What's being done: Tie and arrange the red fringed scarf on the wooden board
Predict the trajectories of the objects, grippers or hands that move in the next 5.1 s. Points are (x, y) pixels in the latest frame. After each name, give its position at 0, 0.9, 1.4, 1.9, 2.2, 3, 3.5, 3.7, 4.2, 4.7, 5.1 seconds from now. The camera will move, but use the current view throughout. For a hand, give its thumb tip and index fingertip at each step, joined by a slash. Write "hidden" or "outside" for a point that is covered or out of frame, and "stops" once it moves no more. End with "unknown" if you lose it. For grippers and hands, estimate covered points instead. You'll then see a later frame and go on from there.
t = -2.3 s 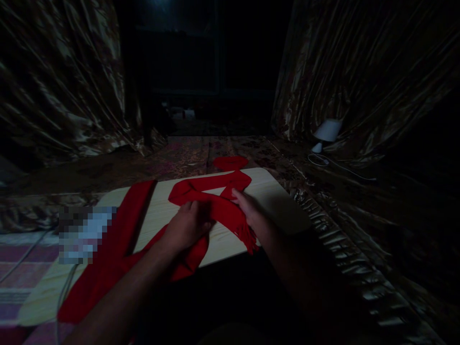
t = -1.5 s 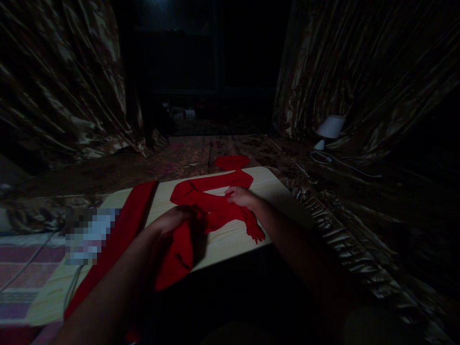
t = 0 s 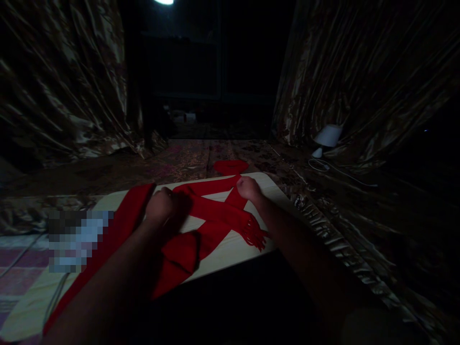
red fringed scarf: (223, 214) (222, 212) (222, 213) (222, 208) (216, 205) (215, 211) (216, 214) (217, 215) (216, 216) (213, 214) (209, 215)
left hand: (178, 196)/(174, 198) (183, 180)/(179, 183) (186, 182)/(176, 182) unknown
right hand: (237, 186)/(236, 187) (243, 175)/(245, 175) (246, 176)/(250, 173) (237, 193)/(239, 193) (227, 209)/(230, 204) (217, 211)/(218, 210) (228, 221)/(228, 218) (230, 224)/(234, 222) (226, 234)/(226, 204) (232, 226)/(225, 214) (210, 217)/(208, 203)

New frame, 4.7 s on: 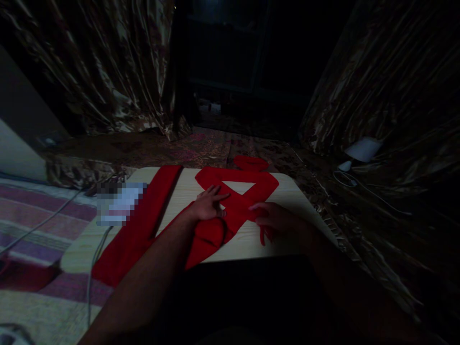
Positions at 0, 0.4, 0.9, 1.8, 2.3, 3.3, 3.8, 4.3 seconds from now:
red fringed scarf: (236, 206) (232, 206) (230, 204) (225, 197) (259, 194) (250, 206) (247, 204) (246, 203)
left hand: (225, 216)/(227, 195) (224, 215)/(226, 197) (211, 214)/(210, 198) (191, 200)/(187, 191) (258, 177)/(261, 180) (238, 220)/(241, 206) (238, 217)/(236, 202) (236, 201)/(234, 205)
right hand: (257, 222)/(249, 209) (234, 209)/(233, 194) (230, 214)/(230, 199) (233, 217)/(229, 199) unknown

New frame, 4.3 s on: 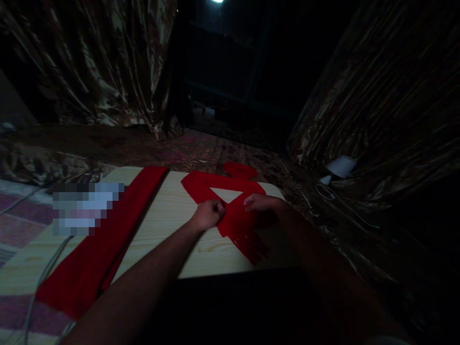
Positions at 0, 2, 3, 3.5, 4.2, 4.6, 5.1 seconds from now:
left hand: (224, 209)/(222, 213) (227, 213)/(222, 213) (227, 210)/(227, 208) (233, 231)/(238, 216) (232, 232)/(237, 216) (232, 233)/(244, 222) (224, 233)/(238, 225)
right hand: (247, 211)/(247, 209) (273, 206)/(271, 201) (240, 237)/(237, 234) (260, 220)/(263, 218) (261, 218)/(264, 217) (263, 228)/(255, 213) (247, 225)/(247, 222)

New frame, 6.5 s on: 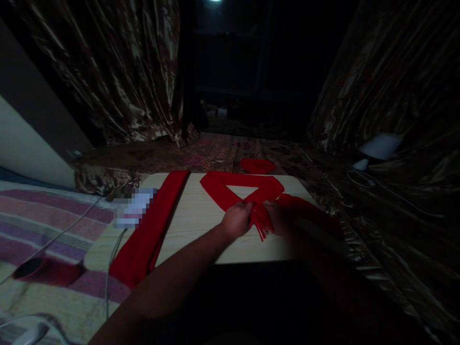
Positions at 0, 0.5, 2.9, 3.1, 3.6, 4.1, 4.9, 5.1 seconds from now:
red fringed scarf: (255, 204) (256, 204) (248, 207) (248, 204) (241, 201) (245, 203) (251, 203) (252, 201)
left hand: (250, 218)/(252, 208) (254, 220)/(254, 216) (247, 224)/(235, 212) (252, 232)/(239, 216) (228, 211)/(224, 209) (240, 219)/(238, 222) (253, 220)/(251, 221) (253, 226)/(245, 218)
right hand: (261, 218)/(258, 216) (297, 210)/(293, 209) (252, 203)/(245, 202) (249, 197)/(245, 197) unknown

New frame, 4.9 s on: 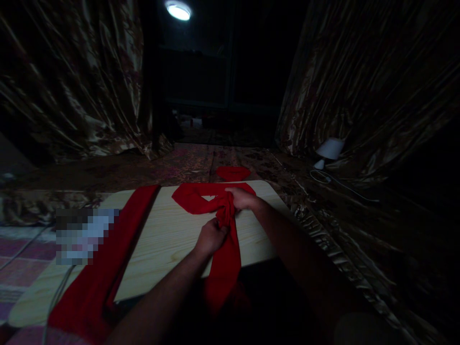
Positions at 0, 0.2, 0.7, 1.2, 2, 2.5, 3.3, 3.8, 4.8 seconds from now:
red fringed scarf: (224, 211) (224, 209) (211, 207) (214, 215) (218, 212) (219, 214) (207, 216) stops
left hand: (226, 227)/(225, 229) (227, 234)/(220, 227) (193, 216)/(192, 213) (192, 231)/(187, 229) (214, 218)/(214, 216) (212, 215)/(214, 217) (121, 218)/(89, 210) (125, 216)/(91, 212) (184, 241)/(177, 246)
right hand: (224, 204)/(223, 202) (223, 205)/(223, 204) (222, 208)/(218, 204) (229, 219)/(226, 220) (228, 216)/(223, 214) (224, 207)/(222, 208) (219, 209)/(220, 210) (219, 209)/(219, 210) (217, 253)/(210, 237)

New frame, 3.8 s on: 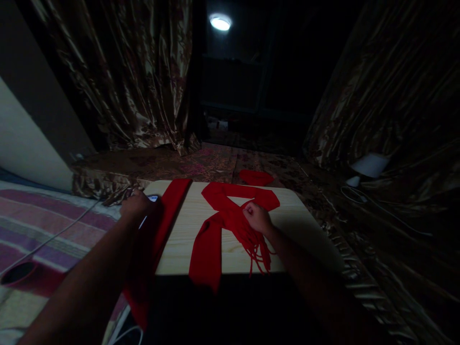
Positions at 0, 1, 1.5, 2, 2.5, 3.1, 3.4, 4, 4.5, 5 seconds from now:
red fringed scarf: (233, 214) (238, 216) (241, 218) (242, 220) (236, 215) (232, 214) stops
left hand: (164, 203)/(139, 195) (213, 235)/(206, 239) (213, 235)/(205, 236) (217, 229)/(209, 218) (202, 222)/(201, 223) (177, 224)/(172, 223) (169, 227)/(162, 232) (211, 238)/(213, 226) (227, 235)/(230, 230) (225, 236)/(229, 232)
right hand: (245, 211)/(245, 212) (245, 254)/(238, 236) (264, 240)/(257, 243) (263, 226)/(259, 226) (232, 228)/(230, 221) (229, 230)/(229, 219) (230, 228)/(229, 219) (224, 224)/(229, 218) (238, 206)/(239, 207) (233, 219)/(234, 217)

